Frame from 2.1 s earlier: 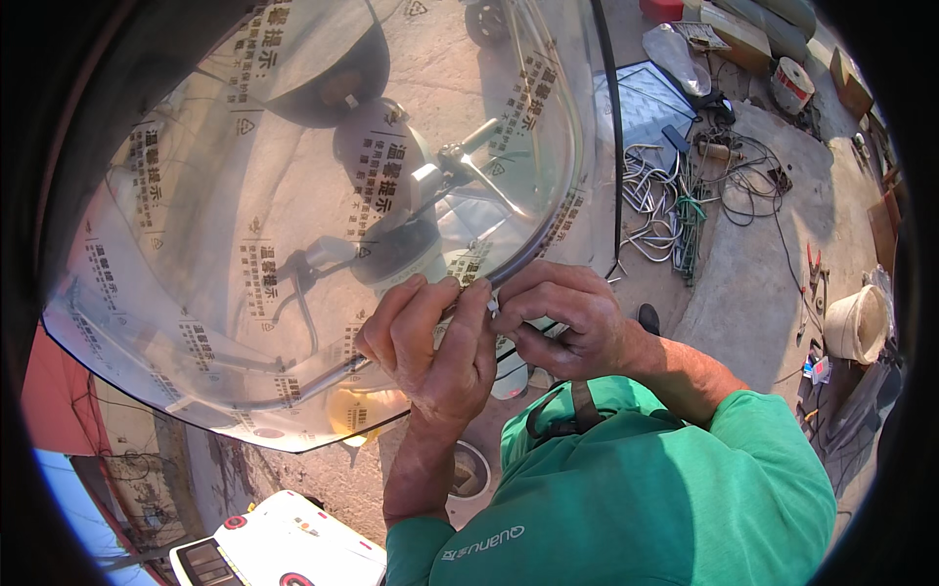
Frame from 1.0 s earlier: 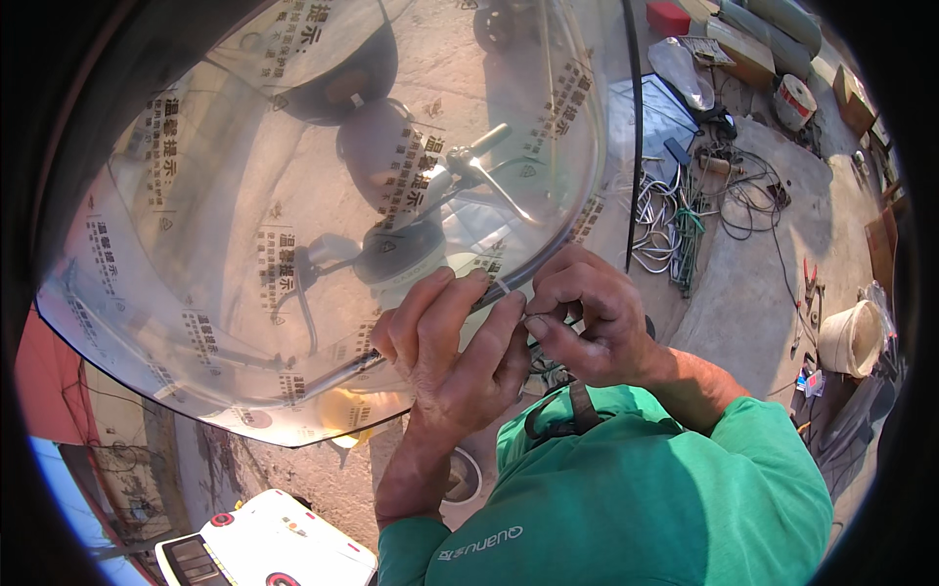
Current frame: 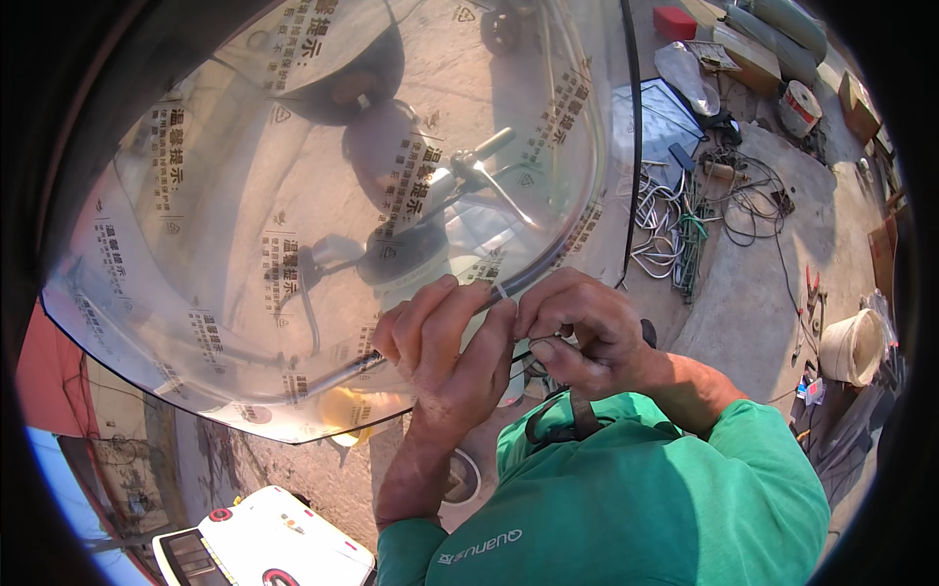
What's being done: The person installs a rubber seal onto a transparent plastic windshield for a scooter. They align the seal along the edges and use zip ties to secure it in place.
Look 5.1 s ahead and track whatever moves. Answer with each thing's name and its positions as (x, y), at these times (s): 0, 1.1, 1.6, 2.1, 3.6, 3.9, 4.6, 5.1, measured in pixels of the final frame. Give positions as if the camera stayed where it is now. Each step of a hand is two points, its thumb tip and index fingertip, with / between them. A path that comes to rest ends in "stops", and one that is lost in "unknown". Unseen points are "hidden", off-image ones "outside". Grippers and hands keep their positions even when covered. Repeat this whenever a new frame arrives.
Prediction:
clear plastic windshield with black trim: (352, 202) (357, 234) (362, 226) (356, 272) stops
white zip tie: (503, 294) (515, 347) (520, 338) (517, 324) stops
white zip tie: hidden hidden hidden hidden (547, 266) (534, 265) (676, 296) (683, 316)
small thin metal tool: hidden hidden (571, 380) hidden (705, 327) (699, 306) (697, 336) hidden
left hand: (505, 317)/(509, 311) (474, 344)/(471, 340) (475, 366)/(471, 362) (644, 453)/(632, 417) (568, 274)/(567, 278) (546, 265)/(545, 271) (672, 320)/(671, 327) (669, 335)/(664, 341)
right hand: (542, 350)/(536, 334) (551, 354)/(543, 343) (544, 400)/(546, 388) (612, 384)/(610, 380) (695, 329)/(696, 327) (690, 311)/(690, 310) (690, 337)/(690, 332) (689, 327)/(682, 323)

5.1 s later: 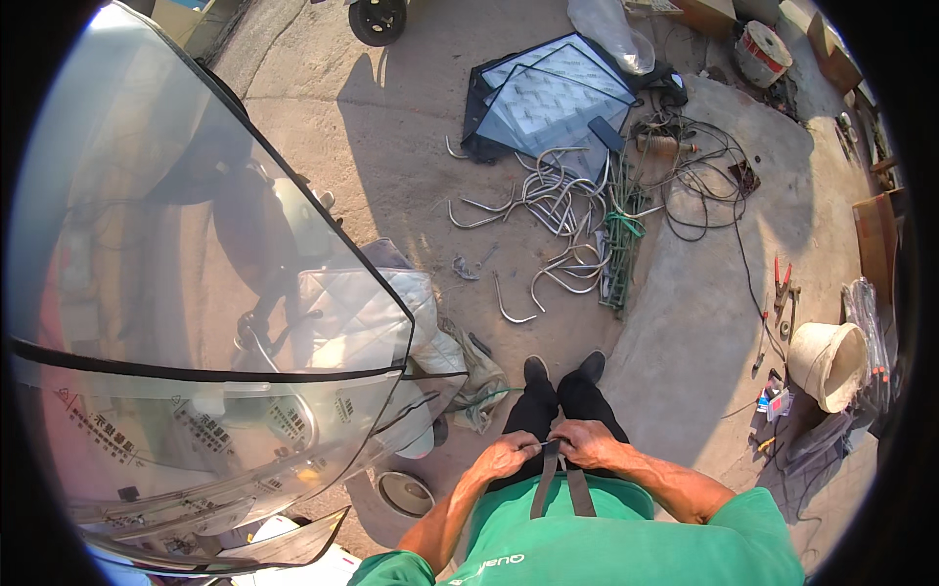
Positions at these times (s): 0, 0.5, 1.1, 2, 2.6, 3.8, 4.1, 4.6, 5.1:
clear plastic windshield with black trim: (198, 454) (198, 454) (198, 454) (215, 457) (157, 487) (168, 469) (162, 472) (162, 489) (163, 481)
white zip tie: (546, 442) (488, 491) (362, 556) hidden hidden (326, 582) (324, 577) outside outside
small thin metal tool: hidden hidden (388, 536) hidden hidden (360, 571) (340, 582) outside outside
left hand: (536, 449)/(536, 448) (463, 490)/(465, 484) (368, 517)/(370, 515) (274, 529)/(272, 523) (137, 562)/(136, 552) (188, 550)/(192, 546) stops
right hand: (559, 446)/(552, 438) (510, 483)/(513, 476) (369, 542)/(371, 521) (348, 514)/(356, 512) (267, 544)/(269, 538) (346, 561)/(349, 560) (348, 562)/(356, 561) (362, 565)/(361, 561) outside

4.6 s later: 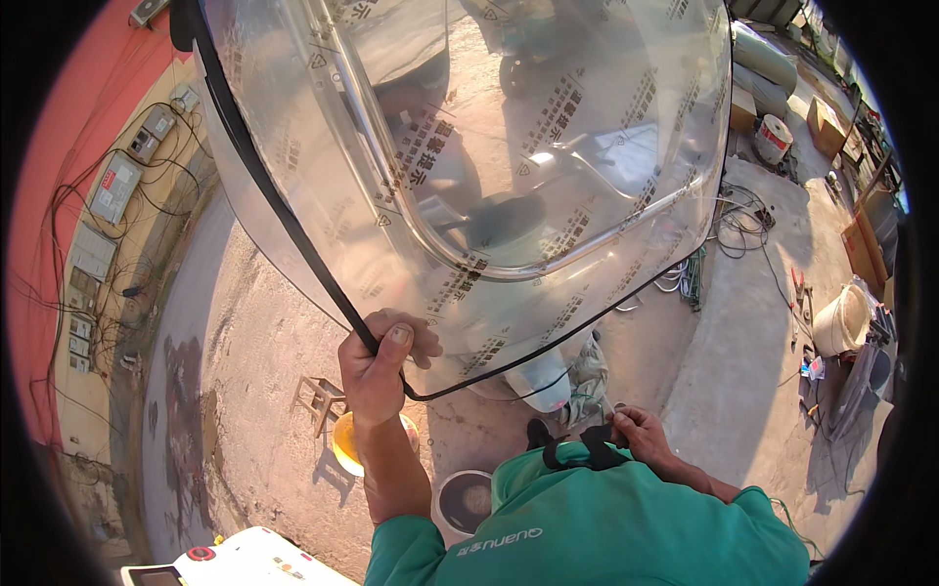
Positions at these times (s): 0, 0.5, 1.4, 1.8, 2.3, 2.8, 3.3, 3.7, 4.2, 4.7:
white zip tie: (609, 364) (582, 343) (564, 295) (559, 285) (554, 290) (557, 281) (553, 280) (555, 278) (527, 269) (525, 267)
small thin metal tool: (645, 379) (636, 383) (633, 343) (629, 351) (624, 362) (619, 374) (617, 376) (616, 374) hidden hidden
left hand: (398, 326)/(416, 324) (395, 315)/(409, 315) (395, 314)/(409, 315) (395, 316)/(411, 316) (395, 315)/(410, 313) (394, 316)/(409, 315) (395, 314)/(412, 313) (394, 315)/(412, 314) (393, 318)/(409, 320) (408, 290)/(440, 288)
right hand: (617, 416)/(606, 421) (607, 373)/(606, 352) (594, 330)/(587, 316) (591, 328)/(576, 303) (588, 332)/(568, 315) (593, 319)/(571, 305) (592, 318)/(568, 301) (593, 316)/(571, 297) (548, 273)/(532, 269) (545, 270)/(531, 267)

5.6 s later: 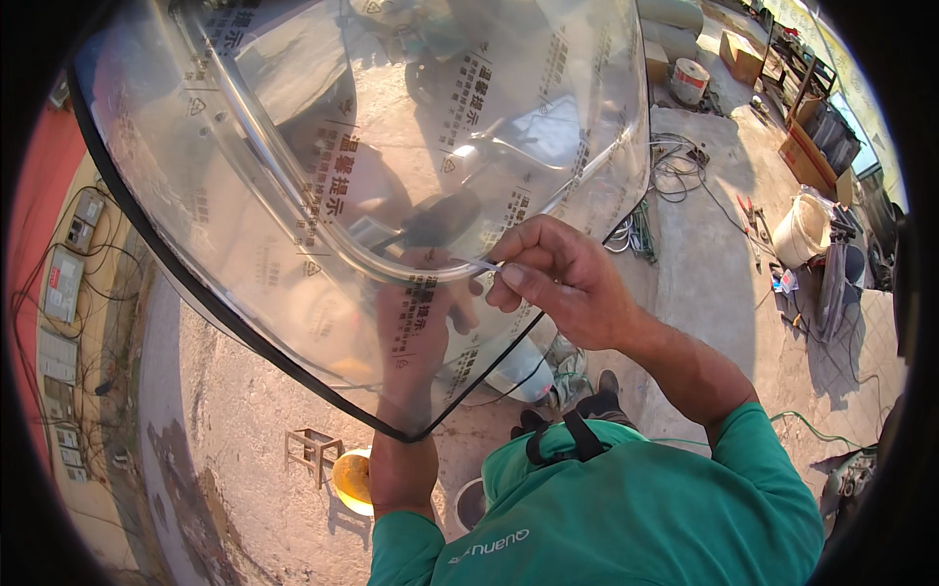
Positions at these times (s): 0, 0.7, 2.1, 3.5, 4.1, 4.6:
clear plastic windshield with black trim: (381, 183) (387, 180) (389, 187) (397, 193) (436, 134) (436, 134)
left hand: (458, 265)/(456, 261) (462, 262)/(471, 261) (467, 272)/(461, 259) (388, 404)/(396, 389) (367, 400)/(325, 404) (502, 289)/(482, 266)
right hand: (512, 273)/(499, 261) (513, 275)/(507, 261) (510, 280)/(503, 267) (507, 265)/(509, 257) stops

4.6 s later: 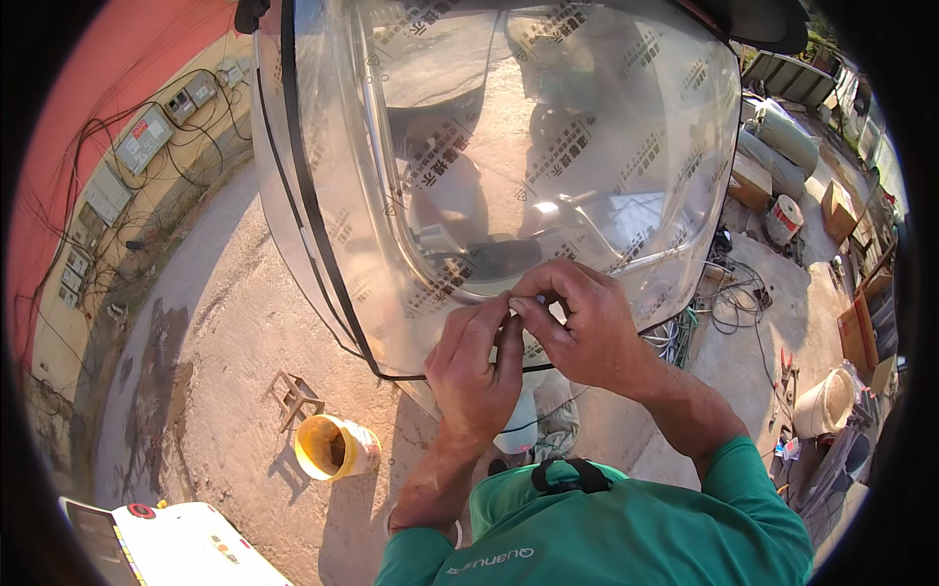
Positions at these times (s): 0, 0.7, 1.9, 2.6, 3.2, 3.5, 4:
left hand: (513, 326)/(505, 300) (520, 315)/(521, 305) (509, 316)/(518, 303) (514, 321)/(519, 308) (513, 322)/(519, 312) stops
right hand: (522, 304)/(531, 294) (549, 320)/(540, 304) (545, 302)/(542, 290) (543, 310)/(539, 297) (544, 313)/(540, 301) (539, 320)/(539, 302) (541, 319)/(543, 309)

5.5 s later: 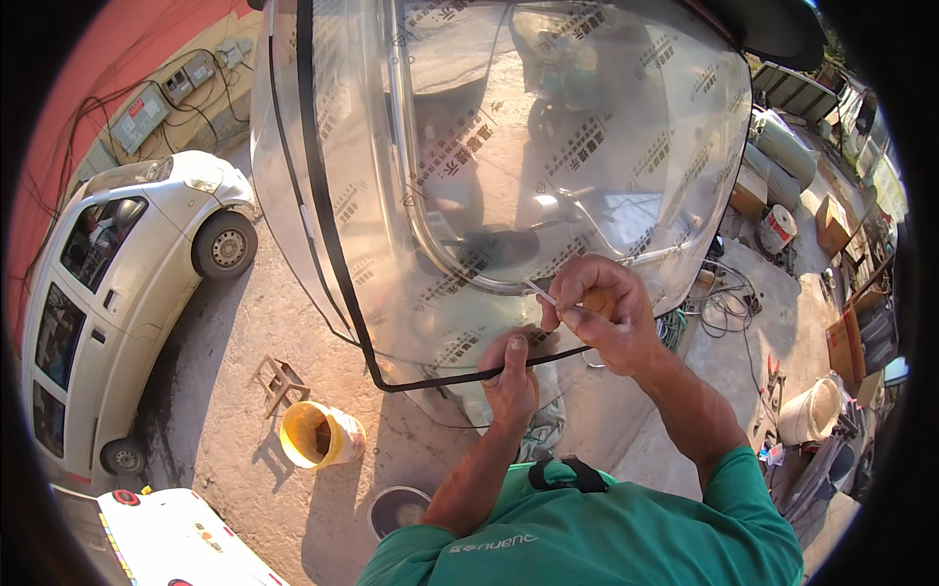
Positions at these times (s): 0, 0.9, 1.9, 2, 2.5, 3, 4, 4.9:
clear plastic windshield with black trim: (514, 190) (510, 191) (506, 198) (506, 199) (505, 201) (506, 201) (506, 201) (489, 197)
white zip tie: (543, 293) (606, 335) (606, 335) (609, 333) (623, 322) (620, 314) (527, 289) (521, 284)
left hand: (514, 341)/(526, 327) (507, 347)/(517, 332) (506, 353)/(522, 337) (506, 353)/(523, 337) (507, 353)/(524, 338) (509, 352)/(525, 336) (522, 364)/(528, 343) (502, 281)/(507, 256)
right hand: (568, 314)/(567, 305) (620, 342)/(628, 333) (632, 353)/(641, 342) (635, 348)/(645, 336) (643, 337)/(656, 327) (639, 321)/(655, 321) (532, 297)/(548, 292) (537, 294)/(537, 281)

